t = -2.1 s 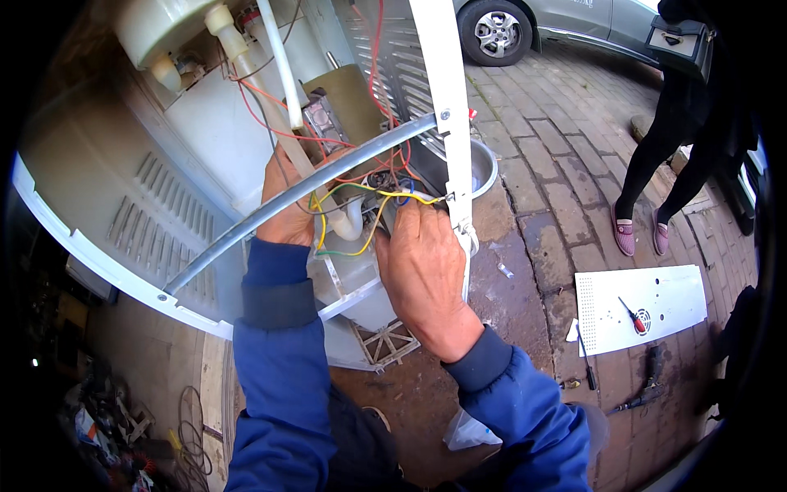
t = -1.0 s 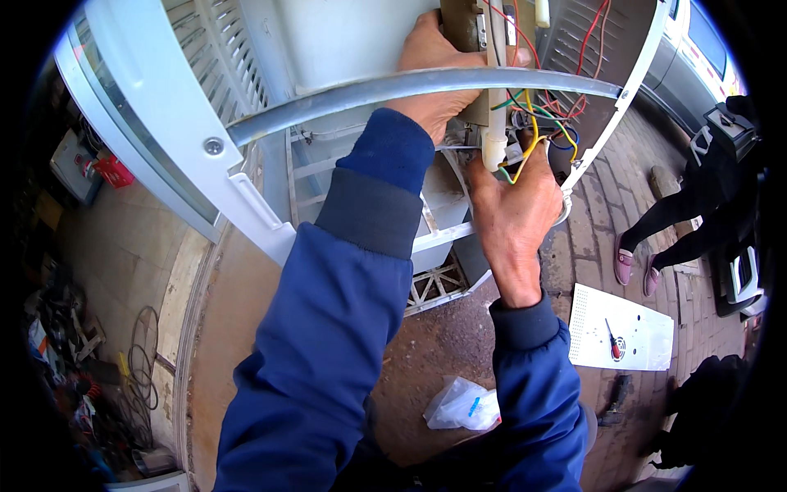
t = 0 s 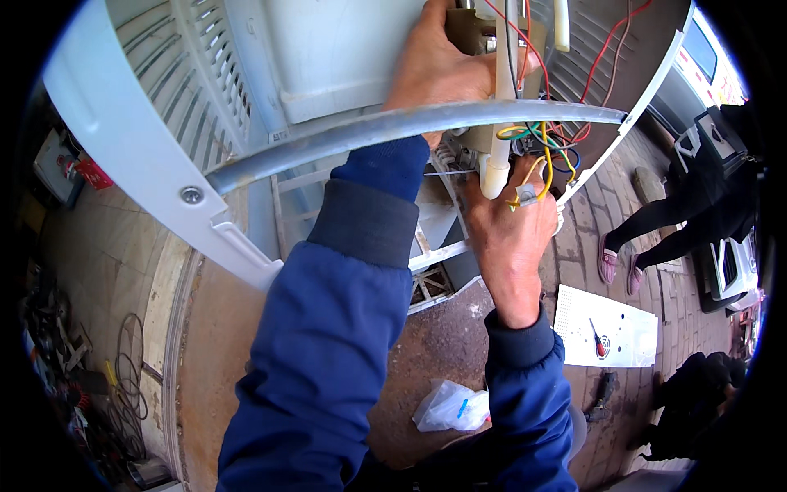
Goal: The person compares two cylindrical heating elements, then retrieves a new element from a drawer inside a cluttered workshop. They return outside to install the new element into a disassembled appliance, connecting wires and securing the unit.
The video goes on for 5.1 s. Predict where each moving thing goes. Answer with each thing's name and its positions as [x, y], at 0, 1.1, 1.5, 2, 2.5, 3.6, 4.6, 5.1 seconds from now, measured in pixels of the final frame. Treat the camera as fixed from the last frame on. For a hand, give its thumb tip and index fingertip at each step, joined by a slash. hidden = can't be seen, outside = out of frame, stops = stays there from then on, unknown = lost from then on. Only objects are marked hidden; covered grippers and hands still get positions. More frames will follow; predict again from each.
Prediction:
olive cylindrical heating element: [489, 68] [482, 70] [471, 63] [472, 65] [471, 64] [459, 65] [488, 65] [496, 67]
left hand: [546, 72]/[479, 9] [486, 82]/[450, 5] [459, 70]/outside [482, 81]/[432, 6] [484, 75]/[430, 3] [440, 36]/outside [519, 81]/[483, 13] [512, 101]/[473, 41]
right hand: [478, 193]/[507, 173] [486, 204]/[505, 175] [480, 210]/[496, 181] [477, 211]/[495, 177] [481, 209]/[500, 176] [483, 209]/[497, 182] [480, 194]/[489, 188] [491, 191]/[495, 188]

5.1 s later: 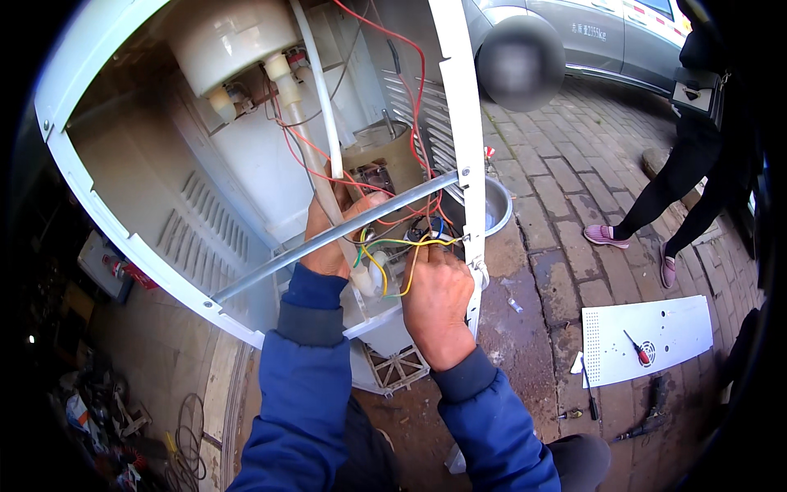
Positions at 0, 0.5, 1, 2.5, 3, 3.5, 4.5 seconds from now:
olive cylindrical heating element: [380, 169] [379, 168] [384, 166] [390, 172] [395, 172] [399, 174] [380, 179]
left hand: [381, 198]/[355, 157] [390, 221]/[380, 209] [362, 281]/[365, 265] [393, 309]/[391, 265] [394, 314]/[389, 259] [404, 309]/[390, 259] [399, 308]/[380, 251]
right hand: [417, 261]/[421, 257] [419, 255]/[422, 252] [411, 255]/[423, 252] [415, 260]/[425, 258] [405, 256]/[423, 257] [400, 258]/[424, 259] [409, 265]/[420, 260]

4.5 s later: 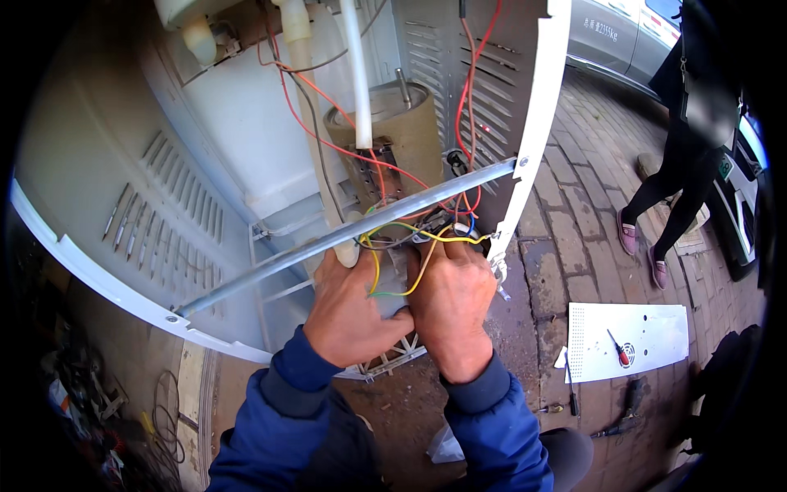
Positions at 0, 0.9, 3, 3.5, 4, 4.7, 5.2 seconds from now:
olive cylindrical heating element: [389, 150] [372, 149] [351, 153] hidden hidden [342, 153] [356, 138]
long black screwdriver: [572, 390] [572, 390] [572, 390] [572, 390] [572, 390] [583, 364] [489, 282]
left hand: [402, 306]/[382, 237] [408, 240]/[398, 202] [366, 243]/[363, 213] [352, 206]/[341, 187] [331, 208]/[324, 194] [415, 238]/[403, 213] [412, 238]/[398, 215]
right hand: [415, 255]/[428, 251] [421, 261]/[422, 251] [408, 288]/[428, 245] [555, 420]/[556, 417] [562, 415]/[573, 407] [619, 391]/[621, 362] [533, 322]/[530, 284]

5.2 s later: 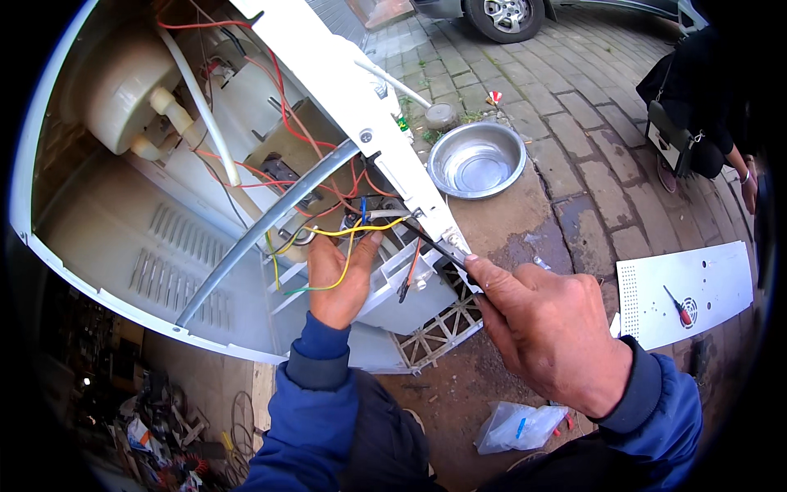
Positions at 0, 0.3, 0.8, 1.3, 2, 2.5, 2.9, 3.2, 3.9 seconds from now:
olive cylindrical heating element: [299, 160] [290, 163] [293, 158] [298, 159] [305, 149] [304, 151] [319, 149] [329, 145] [328, 155]
long black screwdriver: [460, 264] [447, 256] [443, 256] [435, 249] [444, 248] [442, 251] [446, 279] [425, 275] [418, 277]
left hand: [377, 234]/[363, 215] [377, 234]/[365, 215] [375, 236]/[364, 215] [378, 231]/[353, 204] [367, 244]/[356, 222] [371, 240]/[351, 207] [377, 261]/[359, 218] [377, 256]/[355, 217] [378, 243]/[358, 207]
right hand: [497, 308]/[484, 264] [487, 304]/[477, 262] [461, 300]/[447, 263] [456, 295]/[458, 286] [475, 289]/[472, 271] [478, 290]/[479, 281] [489, 334]/[465, 302] [461, 332]/[438, 290] [433, 328]/[423, 287]

